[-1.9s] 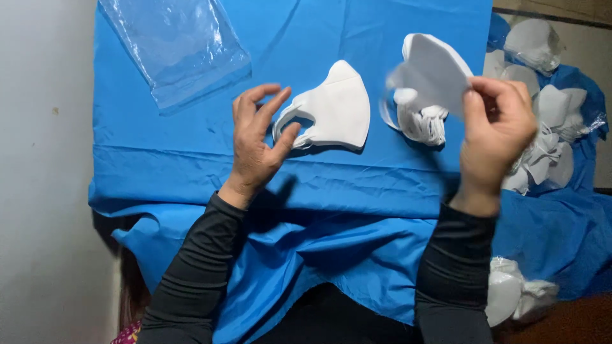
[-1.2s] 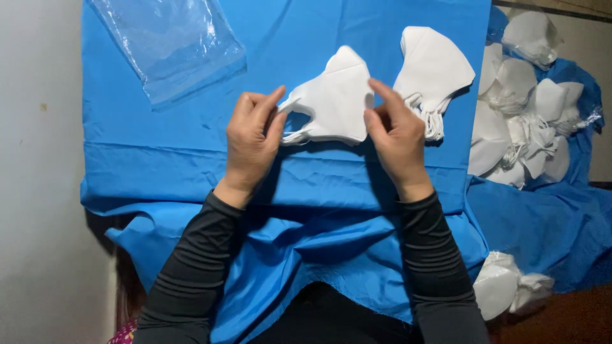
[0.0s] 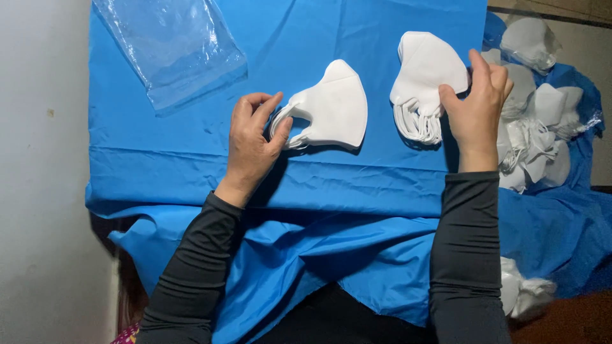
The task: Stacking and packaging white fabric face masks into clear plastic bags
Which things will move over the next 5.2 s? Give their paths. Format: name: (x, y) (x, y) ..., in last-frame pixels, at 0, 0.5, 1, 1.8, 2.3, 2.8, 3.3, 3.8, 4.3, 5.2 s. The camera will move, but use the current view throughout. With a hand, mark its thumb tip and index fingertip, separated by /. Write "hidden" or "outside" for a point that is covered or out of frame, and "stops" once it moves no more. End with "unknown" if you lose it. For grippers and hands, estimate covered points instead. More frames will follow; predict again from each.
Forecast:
white fabric face mask: (429, 70) (429, 70) (381, 97) (335, 101) (334, 105) (335, 101) (335, 101) (335, 101) (335, 101) hidden
white fabric face mask: hidden hidden (432, 70) (432, 70) (432, 70) (432, 70) (428, 69) (426, 71) (387, 111) (334, 103)
left hand: (287, 118)/(281, 95) (288, 118)/(281, 95) (301, 153)/(285, 78) (284, 114)/(288, 96) (280, 120)/(288, 98) (286, 119)/(283, 89) (286, 119)/(283, 93) (286, 119)/(283, 92) (306, 152)/(288, 83) (284, 122)/(288, 97)
right hand: (445, 88)/(474, 52) (460, 80)/(463, 71) (422, 114)/(422, 103) (368, 117)/(367, 91) (365, 121)/(360, 101) (432, 90)/(430, 72) (442, 87)/(465, 59) (454, 78)/(454, 67) (422, 121)/(420, 111) (358, 122)/(358, 99)

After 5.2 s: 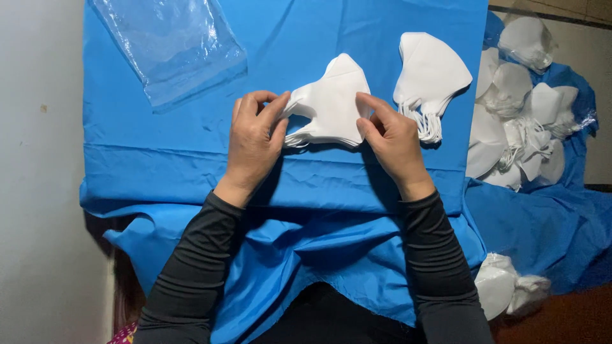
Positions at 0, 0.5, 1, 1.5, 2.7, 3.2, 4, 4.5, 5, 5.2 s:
white fabric face mask: (431, 70) (431, 70) (430, 68) (431, 69) (346, 96) (337, 101) stops
white fabric face mask: hidden hidden hidden hidden (435, 69) (435, 69) (435, 69) (435, 67) (445, 64) (379, 88)
left hand: (284, 119)/(288, 93) (288, 116)/(283, 92) (286, 115)/(283, 94) (286, 114)/(282, 92) (288, 120)/(272, 77) (288, 116)/(287, 89) (289, 116)/(282, 89) (287, 115)/(282, 89) (300, 126)/(288, 79) (308, 153)/(282, 73)
right hand: (358, 119)/(359, 96) (450, 82)/(458, 63) (446, 85)/(465, 56) (448, 85)/(465, 48) (377, 113)/(390, 75) (364, 111)/(357, 87) (448, 83)/(480, 46) (447, 86)/(470, 46) (474, 79)/(475, 80) (417, 118)/(413, 106)

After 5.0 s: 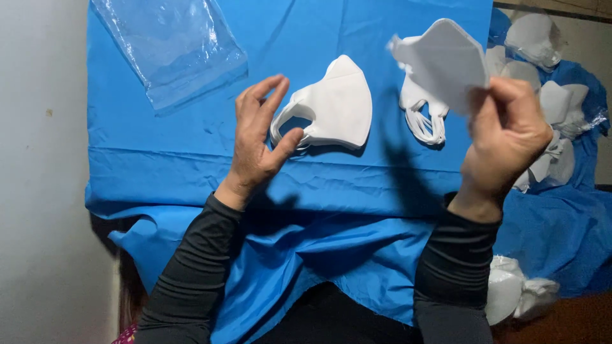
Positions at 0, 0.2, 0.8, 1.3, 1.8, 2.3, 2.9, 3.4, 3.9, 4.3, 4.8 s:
white fabric face mask: (445, 67) (377, 92) (339, 100) (337, 103) (340, 101) (340, 101) (340, 101) hidden hidden hidden hidden
white fabric face mask: (417, 95) (417, 95) (417, 95) (417, 95) (417, 95) (436, 70) (373, 108) (339, 100) stops
left hand: (299, 129)/(286, 83) (306, 157)/(280, 77) (282, 114)/(280, 87) (288, 123)/(291, 95) (288, 117)/(283, 92) (288, 117)/(283, 92) (319, 163)/(299, 88) (288, 110)/(287, 85) (286, 116)/(291, 93) (291, 116)/(284, 90) (291, 117)/(285, 92)
right hand: (476, 81)/(477, 82) (418, 120)/(413, 109) (368, 115)/(376, 79) (360, 116)/(354, 94) (447, 86)/(480, 49) (441, 86)/(467, 60) (412, 130)/(418, 109) (370, 120)/(375, 91) (364, 119)/(359, 103) (459, 85)/(472, 55) (445, 86)/(479, 45)

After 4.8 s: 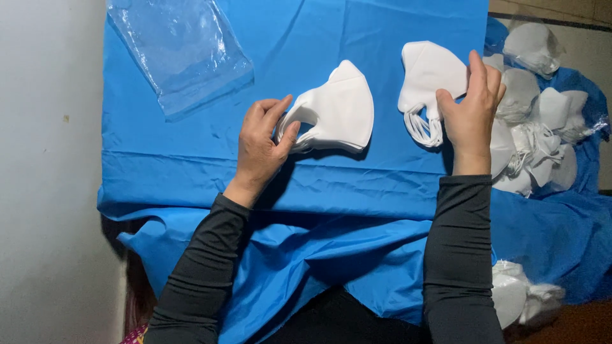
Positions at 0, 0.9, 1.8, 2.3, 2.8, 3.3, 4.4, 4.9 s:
white fabric face mask: (433, 75) (432, 74) (355, 102) (341, 105) (343, 106) (343, 106) hidden hidden
white fabric face mask: hidden hidden (435, 78) (435, 78) (435, 78) (435, 75) (347, 102) (350, 72)
left hand: (295, 122)/(290, 99) (297, 123)/(290, 99) (301, 130)/(283, 88) (292, 118)/(290, 93) (291, 120)/(287, 95) (291, 120)/(289, 96) (303, 114)/(296, 76) (301, 91)/(307, 63)
right hand: (444, 93)/(475, 53) (447, 93)/(470, 55) (380, 125)/(396, 89) (364, 122)/(362, 103) (451, 92)/(474, 57) (442, 94)/(477, 54) (373, 116)/(389, 77) (375, 77)/(368, 67)

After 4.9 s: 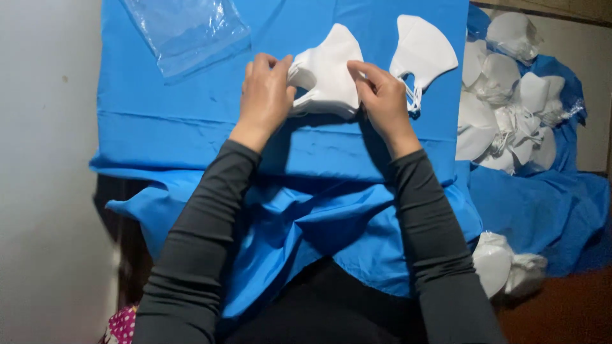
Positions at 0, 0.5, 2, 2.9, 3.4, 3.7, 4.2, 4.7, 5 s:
white fabric face mask: (332, 71) (343, 65) (330, 97) (330, 97) hidden hidden hidden hidden hidden
white fabric face mask: (424, 51) (424, 51) (414, 77) (399, 96) (335, 92) (327, 97) stops
left hand: (285, 89)/(289, 62) (302, 86)/(297, 43) (287, 100)/(282, 73) (312, 117)/(296, 60) (284, 101)/(286, 73) (285, 122)/(282, 86) (288, 125)/(281, 91) (291, 99)/(277, 67) (293, 99)/(282, 69)
right hand: (356, 75)/(349, 65) (370, 77)/(359, 63) (445, 79)/(446, 66) (439, 102)/(446, 98) (369, 104)/(371, 78) (355, 107)/(346, 87) (367, 103)/(362, 84) (429, 98)/(453, 59) (440, 91)/(443, 67)

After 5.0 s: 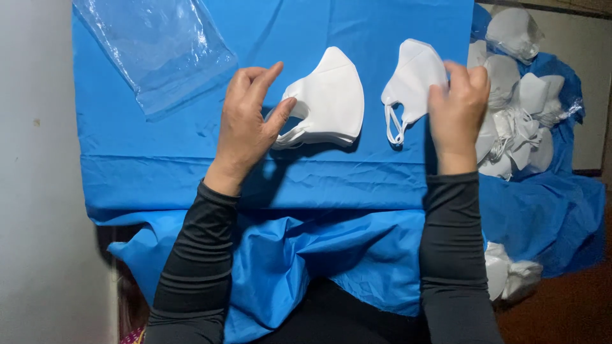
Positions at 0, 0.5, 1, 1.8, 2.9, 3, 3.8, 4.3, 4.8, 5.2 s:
stack of white face masks: (331, 105) (331, 105) (331, 105) (331, 105) (331, 105) (331, 105) (331, 105) (324, 101) (313, 114) (311, 114)
white fabric face mask: (416, 77) (369, 94) (330, 95) (332, 96) (332, 96) (332, 96) hidden hidden hidden hidden
white fabric face mask: hidden (424, 74) (424, 74) (413, 77) (429, 72) (423, 75) (329, 94) (326, 94) (317, 107) (317, 108)
left hand: (292, 98)/(280, 65) (320, 120)/(294, 57) (287, 114)/(285, 79) (290, 111)/(277, 75) (300, 107)/(288, 68) (312, 112)/(292, 60) (287, 112)/(288, 82) (314, 111)/(289, 73) (316, 125)/(300, 100) (319, 124)/(303, 92)
right hand: (444, 87)/(449, 61) (399, 110)/(400, 91) (360, 103)/(355, 76) (420, 83)/(436, 50) (461, 80)/(465, 72) (452, 85)/(461, 75) (361, 97)/(365, 71) (340, 108)/(362, 72) (332, 122)/(349, 79) (331, 125)/(349, 77)

